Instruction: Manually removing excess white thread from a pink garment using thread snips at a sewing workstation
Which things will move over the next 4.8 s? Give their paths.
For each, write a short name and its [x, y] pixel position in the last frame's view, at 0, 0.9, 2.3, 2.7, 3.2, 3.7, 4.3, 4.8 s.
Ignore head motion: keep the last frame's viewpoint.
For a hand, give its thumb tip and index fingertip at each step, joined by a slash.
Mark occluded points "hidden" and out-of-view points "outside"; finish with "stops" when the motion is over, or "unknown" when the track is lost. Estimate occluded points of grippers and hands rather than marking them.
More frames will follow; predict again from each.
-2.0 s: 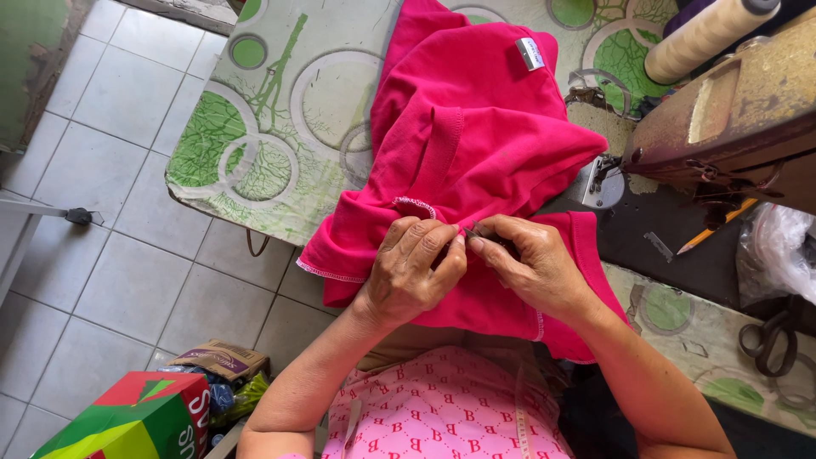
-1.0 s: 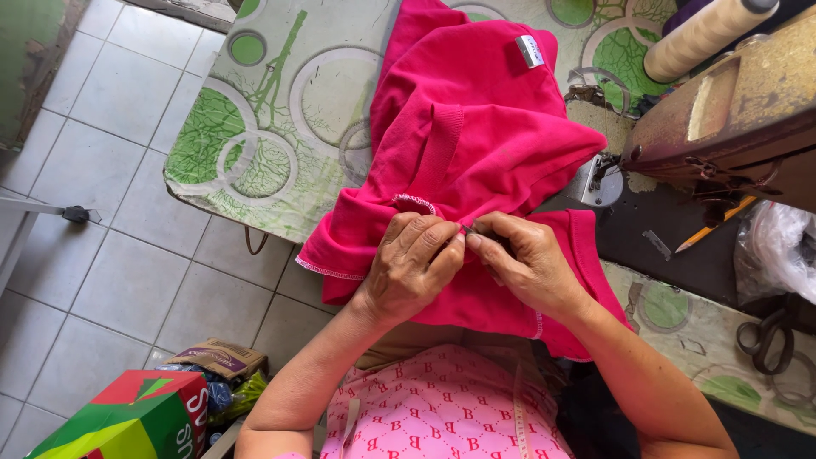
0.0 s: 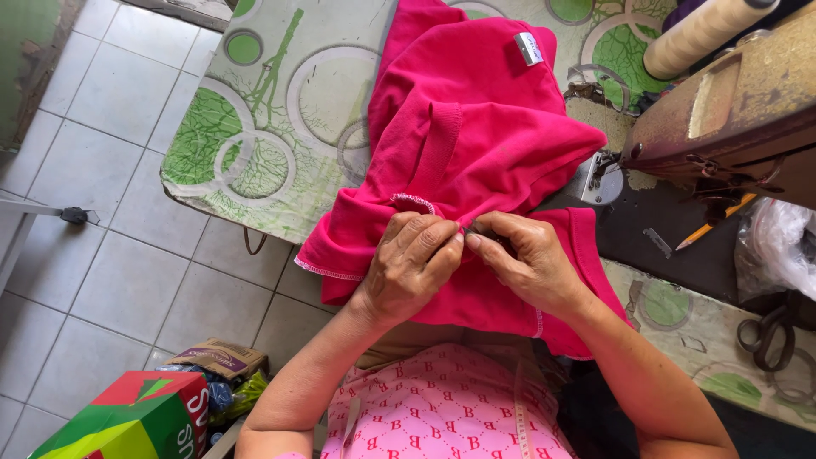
bright pink garment: [459, 175] [459, 175] [484, 184] stops
small metal thread snips: [482, 233] [481, 231] [497, 241] [499, 237] [510, 227] [498, 238] stops
right hand: [469, 237]/[466, 239] [472, 234]/[468, 230] [495, 241]/[495, 233] [498, 239]/[498, 233] [499, 237]/[502, 225] [486, 246]/[501, 246] stops

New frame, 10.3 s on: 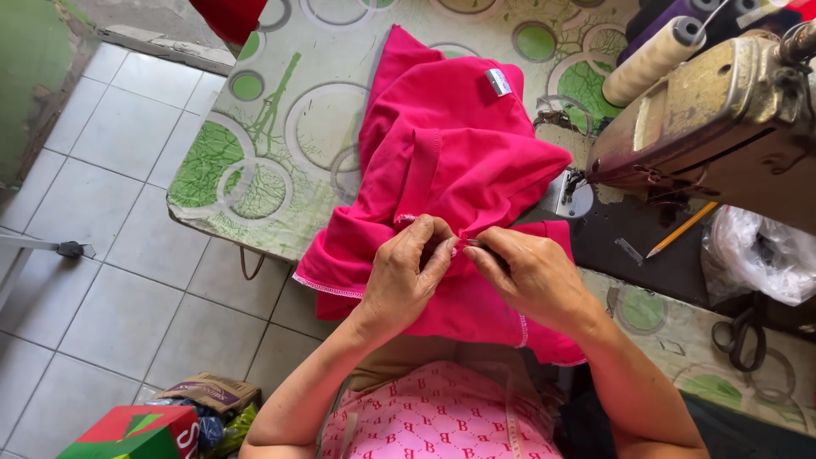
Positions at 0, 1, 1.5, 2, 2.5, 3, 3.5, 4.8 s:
bright pink garment: [446, 191] [462, 195] [462, 199] [475, 208] [480, 207] [475, 208] [467, 202] [440, 196]
small metal thread snips: [479, 246] [469, 254] [493, 231] [491, 232] [495, 232] [500, 218] [523, 206] [482, 238]
left hand: [454, 241]/[453, 242] [453, 251]/[454, 248] [468, 255]/[462, 242] [440, 232]/[443, 233] [434, 229]/[448, 222] [435, 230]/[442, 228] [439, 240]/[440, 243] [443, 261]/[441, 261]
right hand: [468, 252]/[470, 252] [464, 258]/[481, 264] [500, 236]/[486, 218] [496, 224]/[496, 224] [488, 228]/[496, 219] [501, 210]/[513, 216] [512, 215]/[521, 193] [469, 250]/[469, 251]

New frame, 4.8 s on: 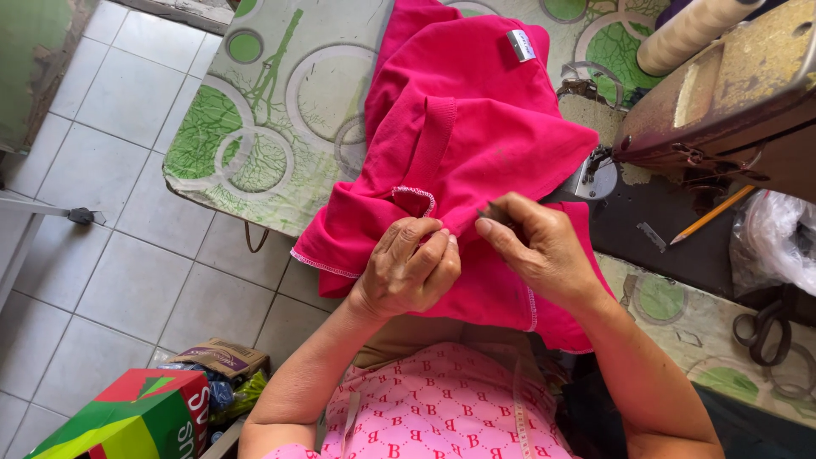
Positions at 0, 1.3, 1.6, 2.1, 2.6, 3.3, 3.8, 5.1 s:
bright pink garment: [453, 172] [473, 190] [465, 188] [459, 185] [464, 185] [480, 189] [474, 187] [456, 183]
small metal thread snips: [496, 218] [556, 214] [544, 238] [514, 244] [494, 244] [508, 249] [530, 202] [483, 230]
left hand: [454, 244]/[452, 243] [463, 263]/[464, 256] [470, 265]/[469, 261] [472, 263]/[467, 261] [472, 264]/[468, 267] [467, 247]/[475, 237] [465, 231]/[458, 217] [448, 224]/[444, 207]
right hand: [482, 231]/[482, 232] [515, 208]/[525, 198] [506, 240]/[511, 236] [495, 244]/[496, 234] [484, 240]/[483, 241] [513, 236]/[500, 216] [501, 207]/[515, 200] [475, 236]/[470, 231]

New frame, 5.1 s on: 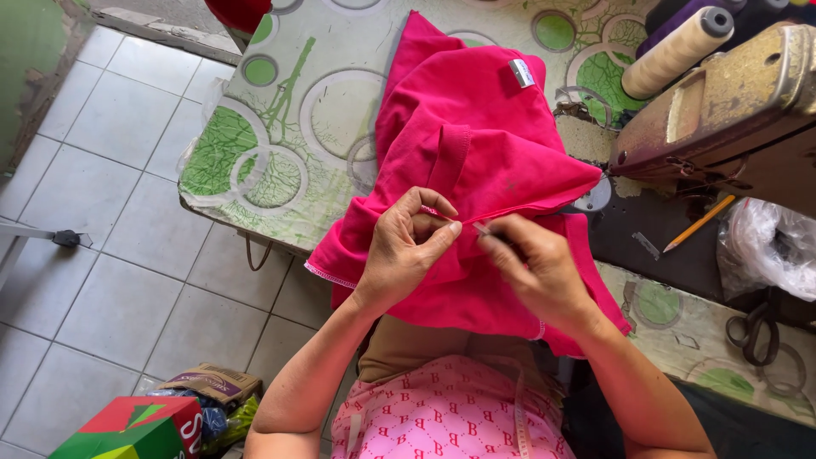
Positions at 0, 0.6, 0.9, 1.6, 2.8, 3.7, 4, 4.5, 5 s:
bright pink garment: [465, 191] [472, 193] [470, 191] [470, 195] [481, 191] [480, 187] [480, 190] [489, 189] [487, 194]
small metal thread snips: [492, 235] [502, 237] [491, 262] [527, 243] [513, 263] [513, 257] [533, 264] [514, 250] [572, 252]
left hand: [458, 230]/[454, 214] [459, 223]/[460, 216] [468, 231]/[474, 215] [485, 247]/[469, 239] [485, 267]/[481, 268] [487, 268]/[483, 270] [487, 276]/[487, 272] [496, 265]/[491, 263] [449, 231]/[483, 220]
right hand: [486, 241]/[480, 236] [499, 223]/[504, 222] [477, 247]/[475, 250] [515, 236]/[506, 216] [495, 268]/[493, 262] [497, 262]/[498, 254] [492, 257]/[492, 250] [506, 241]/[498, 246] [553, 246]/[562, 230]

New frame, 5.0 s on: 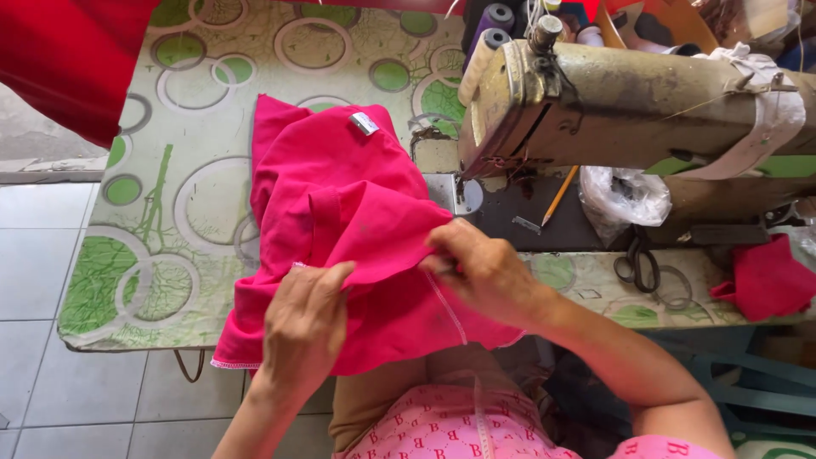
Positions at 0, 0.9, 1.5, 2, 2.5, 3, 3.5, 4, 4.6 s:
small metal thread snips: [445, 261] [435, 212] [412, 266] [394, 272] [403, 263] [394, 275] [426, 259] [412, 277] [410, 289]
left hand: [329, 284]/[351, 264] [366, 274]/[360, 261] [362, 266]/[358, 250] [359, 264]/[348, 246] [356, 264]/[348, 248] [364, 271]/[360, 257] [377, 280]/[381, 272] [386, 280]/[388, 274] [355, 274]/[356, 263]
right hand: [428, 262]/[430, 246] [406, 219]/[415, 224] [397, 275]/[400, 262] [383, 278]/[380, 266] [377, 273]/[384, 259] [386, 280]/[381, 266] [397, 264]/[401, 265] [414, 282]/[405, 268] [418, 266]/[406, 266]

